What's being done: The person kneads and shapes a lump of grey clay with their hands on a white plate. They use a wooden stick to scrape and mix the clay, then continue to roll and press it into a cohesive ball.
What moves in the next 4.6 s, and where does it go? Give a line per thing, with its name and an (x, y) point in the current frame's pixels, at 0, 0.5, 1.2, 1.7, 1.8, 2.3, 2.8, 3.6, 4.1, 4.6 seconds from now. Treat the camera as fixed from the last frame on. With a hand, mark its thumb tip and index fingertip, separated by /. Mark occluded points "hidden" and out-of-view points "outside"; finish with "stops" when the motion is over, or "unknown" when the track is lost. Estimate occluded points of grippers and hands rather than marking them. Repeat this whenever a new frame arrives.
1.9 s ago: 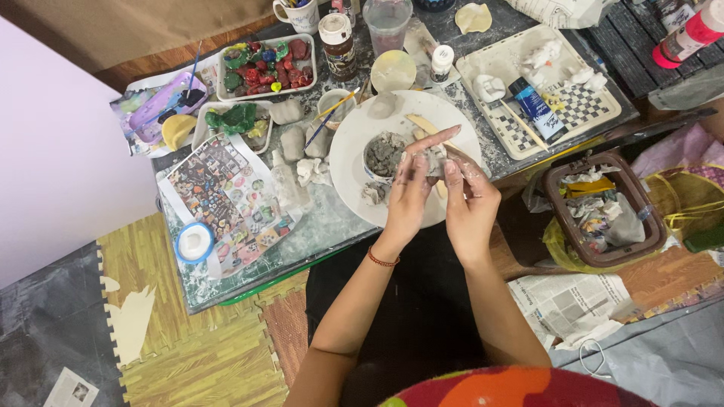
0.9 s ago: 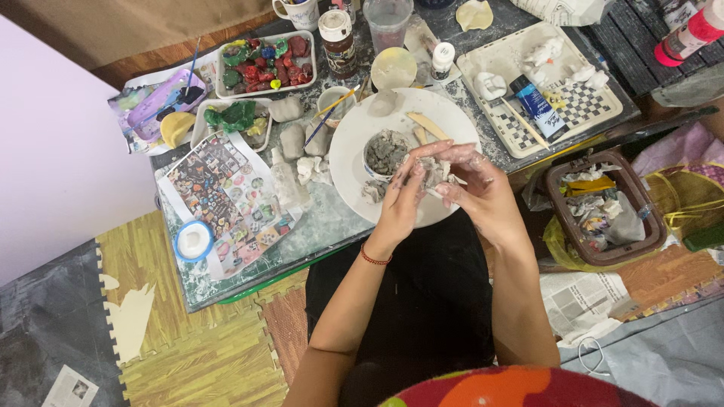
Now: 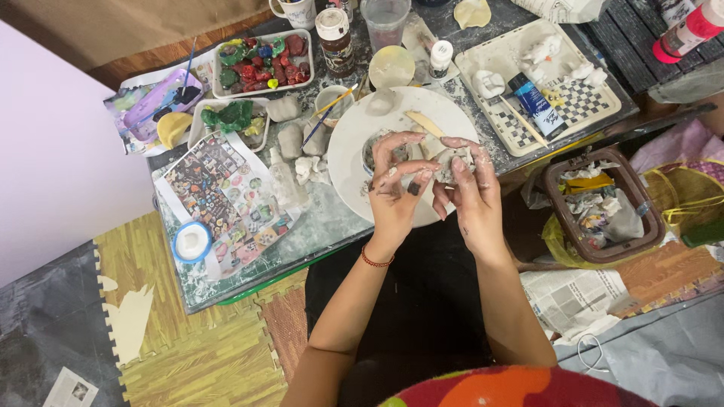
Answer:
lump of pale grey clay: (454, 165) (457, 166) (449, 169) (441, 191) (439, 192) (427, 191) (437, 184) (448, 198) (422, 192) (380, 175)
left hand: (432, 173)/(438, 165) (432, 178)/(424, 169) (435, 162)/(459, 144) (387, 161)/(440, 132) (382, 164)/(435, 130) (380, 168)/(427, 130) (429, 173)/(451, 163) (445, 180)/(467, 173) (406, 176)/(436, 171) (360, 139)/(369, 168)
right hand: (458, 161)/(448, 143) (445, 174)/(450, 149) (440, 172)/(439, 160) (442, 179)/(432, 177) (437, 179)/(430, 175) (430, 181)/(423, 179) (438, 182)/(432, 171) (458, 181)/(445, 172) (449, 175)/(414, 163) (470, 159)/(437, 168)

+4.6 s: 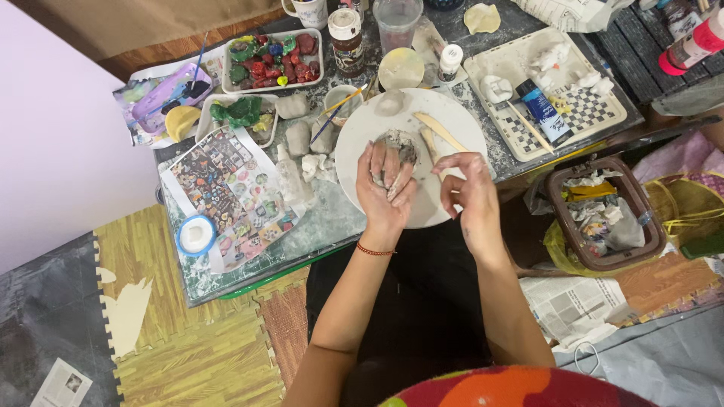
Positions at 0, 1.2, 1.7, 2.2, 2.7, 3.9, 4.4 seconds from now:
lump of pale grey clay: (388, 175) (452, 180) (462, 192) (455, 183) (444, 172) (433, 187) (428, 200)
left hand: (369, 140)/(377, 169) (448, 182)/(440, 166) (457, 194)/(452, 182) (445, 177)/(442, 184) (430, 171)/(430, 157) (418, 190)/(413, 171) (425, 197)/(419, 195)
right hand: (480, 163)/(445, 170) (466, 179)/(467, 179) (473, 184)/(459, 200) (460, 181)/(454, 190) (454, 164)/(448, 169) (465, 160)/(457, 157) (460, 180)/(453, 174)

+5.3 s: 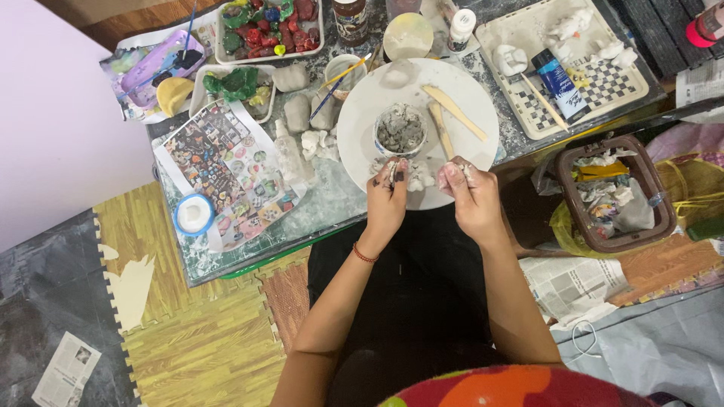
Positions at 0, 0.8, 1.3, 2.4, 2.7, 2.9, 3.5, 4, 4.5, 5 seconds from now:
lump of pale grey clay: (416, 175) (420, 173) (422, 173) (427, 172) (435, 167) (436, 168) (433, 176) stops
left hand: (404, 164)/(406, 173) (417, 169)/(419, 164) (418, 169)/(420, 168) (426, 173)/(426, 165) (430, 176)/(421, 155) (431, 179)/(423, 148) (433, 178)/(431, 153) stops
right hand: (449, 164)/(442, 182) (440, 167)/(438, 171) (458, 163)/(444, 177) (465, 166)/(458, 171) (456, 166)/(450, 163) (456, 164)/(452, 164) (449, 174)/(447, 173) (454, 179)/(452, 162) (451, 178)/(450, 177) (449, 172)/(452, 175)

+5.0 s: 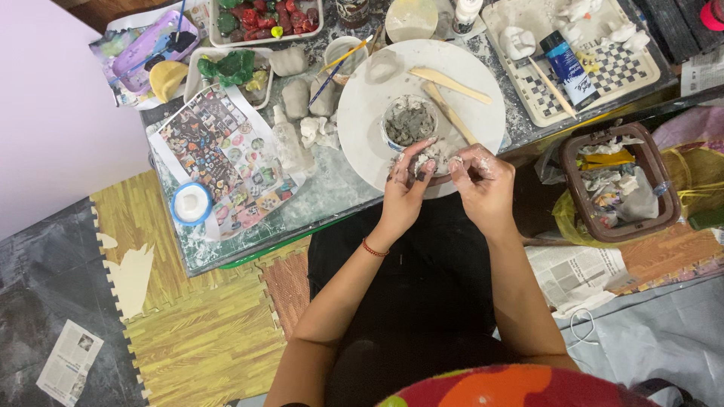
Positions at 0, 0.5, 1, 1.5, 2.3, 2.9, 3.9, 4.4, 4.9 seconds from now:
lump of pale grey clay: (432, 162) (434, 162) (437, 166) (437, 169) (432, 161) (414, 201) (391, 221) (393, 222) (424, 188)
left hand: (433, 166)/(433, 142) (432, 166)/(432, 144) (429, 166)/(431, 160) (429, 169)/(429, 159) (427, 168)/(418, 154) (409, 216)/(407, 197) (385, 236)/(398, 207) (393, 236)/(397, 213) (416, 214)/(412, 168)
right hand: (452, 160)/(454, 164) (453, 158)/(453, 159) (442, 161)/(451, 161) (442, 160)/(449, 159) (446, 156)/(459, 144) (416, 227)/(416, 221) (406, 234)/(411, 223) (409, 229)/(412, 219) (448, 187)/(450, 182)

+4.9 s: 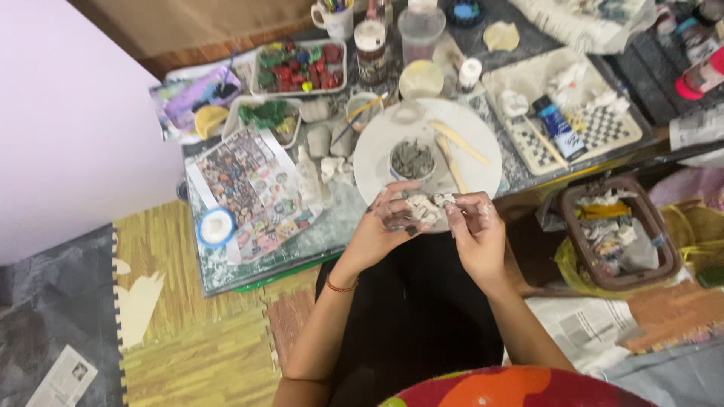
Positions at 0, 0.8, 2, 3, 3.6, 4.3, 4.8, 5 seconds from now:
lump of pale grey clay: (428, 208) (416, 167) (424, 161) (431, 168) (423, 163) (432, 168) stops
left hand: (420, 231)/(417, 189) (420, 171)/(417, 152) (416, 164)/(415, 132) (410, 169)/(426, 154) (423, 151)/(430, 147) (427, 173)/(432, 151) (427, 177)/(428, 154) (424, 168)/(431, 142)
right hand: (449, 208)/(451, 203) (428, 179)/(441, 175) (435, 155)/(438, 148) (417, 183)/(447, 170) (421, 191)/(443, 166) (426, 195)/(432, 142) (426, 193)/(426, 145) (428, 194)/(442, 137)

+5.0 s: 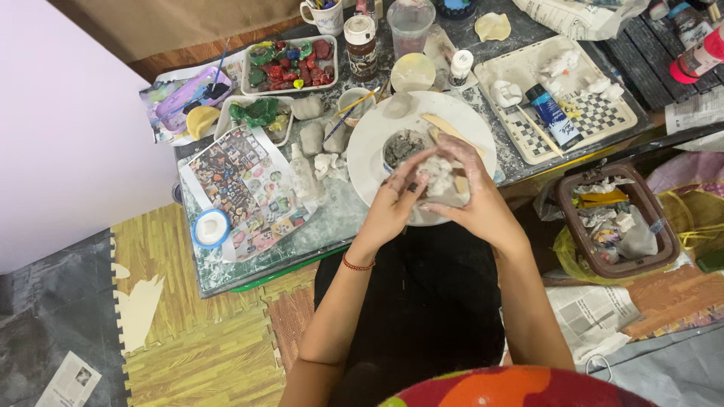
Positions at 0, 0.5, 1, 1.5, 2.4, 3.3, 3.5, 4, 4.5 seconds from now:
lump of pale grey clay: (437, 176) (438, 173) (446, 178) (452, 176) (428, 187) (435, 191) stops
left hand: (425, 180)/(431, 153) (424, 183)/(430, 161) (426, 186)/(420, 162) (427, 193)/(427, 169) (429, 197)/(426, 170) (423, 209)/(444, 174) stops
right hand: (429, 205)/(442, 148) (444, 185)/(444, 171) (455, 186)/(453, 177) (462, 183)/(454, 183) (456, 187)/(457, 183) (441, 200)/(452, 195) stops

